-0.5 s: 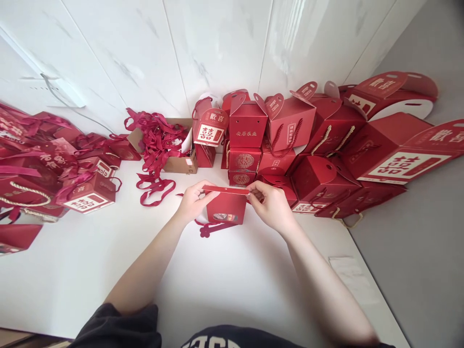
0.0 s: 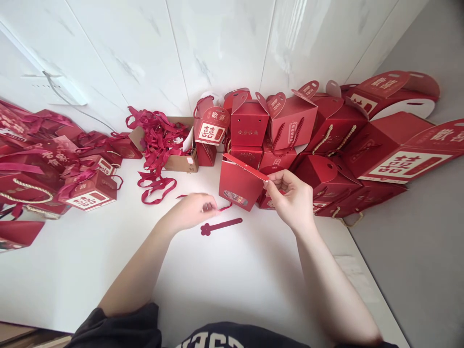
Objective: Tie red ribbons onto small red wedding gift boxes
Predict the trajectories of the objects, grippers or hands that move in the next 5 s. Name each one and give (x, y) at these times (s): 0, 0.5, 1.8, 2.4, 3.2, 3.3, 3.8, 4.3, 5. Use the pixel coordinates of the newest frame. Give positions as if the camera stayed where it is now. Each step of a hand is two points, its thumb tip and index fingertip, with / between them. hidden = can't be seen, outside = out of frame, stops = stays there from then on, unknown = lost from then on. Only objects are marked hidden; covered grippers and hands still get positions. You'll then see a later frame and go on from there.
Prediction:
small red gift box: (241, 182) (233, 208) (235, 209) (233, 218) (233, 218) (233, 218) (236, 212) (238, 210) (241, 216)
white printed wedding card: hidden hidden (169, 129) (236, 178) (243, 190) (244, 190) (268, 176) (270, 171) (236, 195)
left hand: (220, 211)/(217, 212) (218, 198)/(219, 190) (156, 135)/(166, 138) (216, 180)/(219, 170) (225, 195)/(219, 211) (229, 201)/(228, 201) (231, 198)/(235, 194) (232, 202)/(236, 200) (233, 221)/(233, 176)
right hand: (269, 182)/(267, 183) (259, 198)/(260, 202) (263, 194)/(260, 198) (262, 189)/(260, 192) (268, 190)/(263, 179) (273, 186)/(270, 178) (292, 174)/(294, 167) (294, 170)/(296, 164) (257, 189)/(253, 186)

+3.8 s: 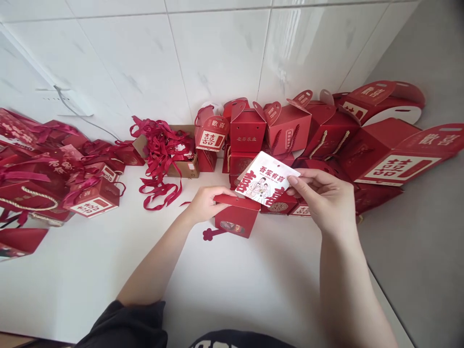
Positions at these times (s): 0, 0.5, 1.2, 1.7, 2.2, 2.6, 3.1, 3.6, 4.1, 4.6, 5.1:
small red gift box: (237, 217) (239, 214) (242, 220) (240, 218) (239, 220) (238, 219) (238, 219) (236, 222) (217, 299) (241, 276) (240, 275)
white printed wedding card: (267, 181) (269, 175) (237, 200) (239, 212) (237, 213) (236, 212) (237, 212) (235, 211) (229, 295) (246, 273) (245, 272)
left hand: (232, 202)/(236, 199) (233, 207)/(237, 204) (235, 225)/(234, 181) (237, 207)/(242, 199) (238, 204)/(240, 199) (235, 201)/(237, 197) (235, 201)/(236, 199) (235, 204)/(229, 201) (233, 296)/(249, 281) (206, 221)/(208, 211) (203, 232)/(208, 222)
right hand: (290, 178)/(292, 172) (292, 174)/(294, 169) (257, 193)/(253, 190) (261, 197)/(255, 197) (255, 197)/(252, 203) (253, 199)/(251, 205) (257, 201)/(250, 207) (249, 205)/(253, 216) (249, 263)/(247, 270) (268, 248)/(266, 259) (266, 247)/(263, 257)

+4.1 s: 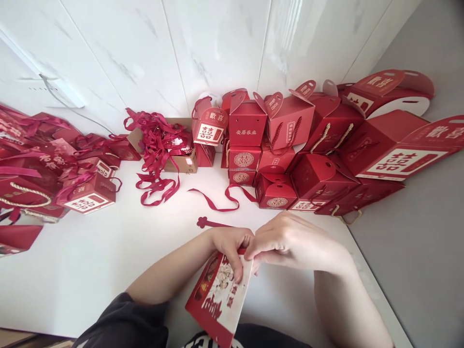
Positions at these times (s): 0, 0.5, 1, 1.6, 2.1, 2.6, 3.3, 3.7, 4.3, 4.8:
small red gift box: (216, 296) (240, 272) (239, 271) (235, 227) (236, 226) (237, 231) (240, 216) (243, 220) stops
white printed wedding card: (228, 292) (246, 269) (244, 268) (236, 219) (236, 222) (233, 227) (241, 202) (244, 209) (243, 208) (243, 205)
red strap with flower-shaped end: (215, 224) (215, 224) (219, 228) (196, 162) (244, 200) (247, 198) (263, 174) (249, 182) (238, 181) (240, 182)
left hand: (232, 293)/(248, 276) (205, 217)/(206, 206) (201, 227)/(206, 218) (207, 181)/(205, 179) (242, 203)/(238, 199) (242, 208)/(236, 203) (240, 193)/(238, 179) (243, 200)/(242, 193) (241, 193)/(240, 193) (241, 193)/(239, 195)
right hand: (249, 260)/(246, 267) (268, 244)/(266, 255) (266, 242)/(263, 253) (256, 210)/(256, 214) (251, 198)/(249, 206) (246, 206)/(243, 206) (259, 185)/(268, 194) (250, 191)/(257, 196) (263, 191)/(257, 199) (267, 207)/(251, 211)

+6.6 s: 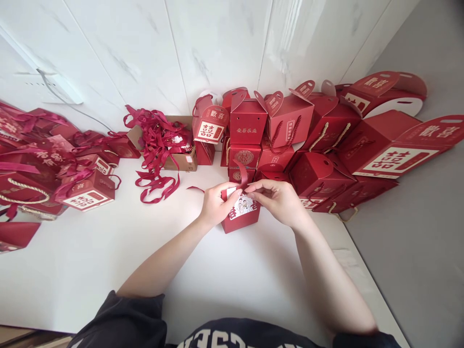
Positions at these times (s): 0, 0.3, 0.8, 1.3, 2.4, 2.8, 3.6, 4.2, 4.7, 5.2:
small red gift box: (241, 214) (242, 211) (240, 204) (241, 205) (244, 205) (243, 204) (240, 206) stops
white printed wedding card: (242, 204) (243, 204) (241, 194) (242, 197) (245, 197) (245, 196) (241, 200) stops
tiny metal fastener: hidden (245, 194) (253, 244) hidden hidden hidden (246, 207) (243, 195) hidden hidden
right hand: (250, 193)/(246, 192) (249, 193)/(247, 192) (264, 222)/(260, 226) (256, 250)/(251, 253) (257, 245)/(252, 244) (255, 246)/(252, 246) (251, 211)/(248, 211) (249, 197)/(250, 198) (249, 197)/(250, 195) (252, 194)/(250, 194)

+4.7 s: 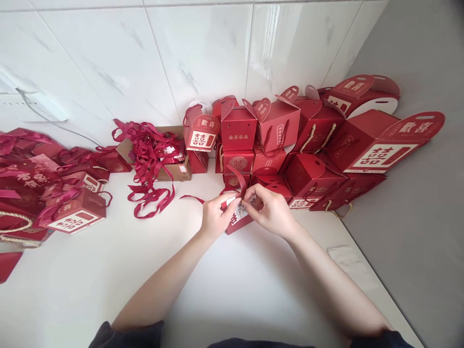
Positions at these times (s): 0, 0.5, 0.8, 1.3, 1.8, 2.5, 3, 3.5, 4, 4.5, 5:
small red gift box: (239, 217) (240, 216) (239, 217) (240, 217) (242, 217) (242, 216) (243, 221) (238, 250) (236, 255) stops
white printed wedding card: (239, 211) (240, 210) (239, 210) (240, 211) (242, 211) (242, 211) (242, 219) (234, 248) (227, 241) (230, 240) (231, 240)
red strap with flower-shaped end: (241, 181) (241, 181) (240, 182) (241, 182) (242, 186) (245, 183) (243, 189) (250, 215) (235, 205) (235, 206) (232, 207)
left hand: (239, 201)/(239, 196) (239, 201)/(238, 196) (239, 201)/(239, 196) (239, 202)/(240, 196) (239, 202)/(238, 197) (240, 203)/(240, 199) (242, 210)/(242, 207) (234, 239)/(232, 238) (229, 222)/(225, 220) (234, 221)/(233, 213) (235, 220)/(229, 215)
right hand: (247, 204)/(248, 201) (250, 200)/(248, 201) (249, 200)/(246, 200) (248, 200)/(246, 200) (248, 199)/(249, 198) (247, 201)/(250, 200) (250, 207)/(250, 210) (257, 214)/(252, 187) (245, 209)/(242, 211) (243, 212)/(242, 214) (245, 214)/(240, 219)

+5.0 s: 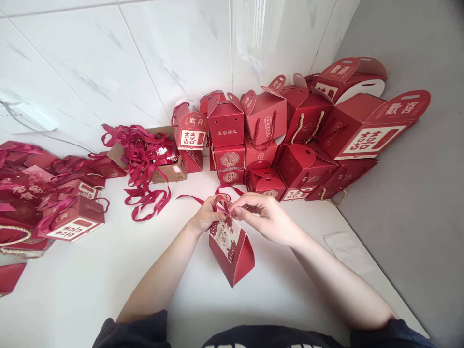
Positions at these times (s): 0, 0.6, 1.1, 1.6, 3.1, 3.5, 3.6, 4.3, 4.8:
small red gift box: (232, 250) (231, 252) (235, 218) (233, 221) (239, 220) (236, 221) (235, 220) (237, 221) (240, 219)
white printed wedding card: (225, 237) (223, 244) (236, 213) (231, 216) (239, 214) (234, 211) (233, 211) (235, 211) (238, 211)
red strap with flower-shaped end: (223, 204) (221, 219) (238, 190) (232, 191) (240, 193) (237, 189) (237, 190) (241, 191) (241, 192)
left hand: (228, 217)/(223, 212) (229, 227)/(222, 218) (232, 200)/(237, 201) (231, 203)/(234, 198) (236, 205)/(235, 211) (235, 201)/(235, 201) (236, 202)/(236, 200) (238, 203)/(238, 204) (237, 203)/(236, 209)
right hand: (235, 210)/(231, 215) (233, 223)/(233, 230) (245, 199)/(246, 206) (237, 204)/(236, 201) (241, 199)/(244, 198) (242, 201)/(242, 203) (243, 201)/(242, 204) (244, 201)/(249, 209) (247, 200)/(247, 196)

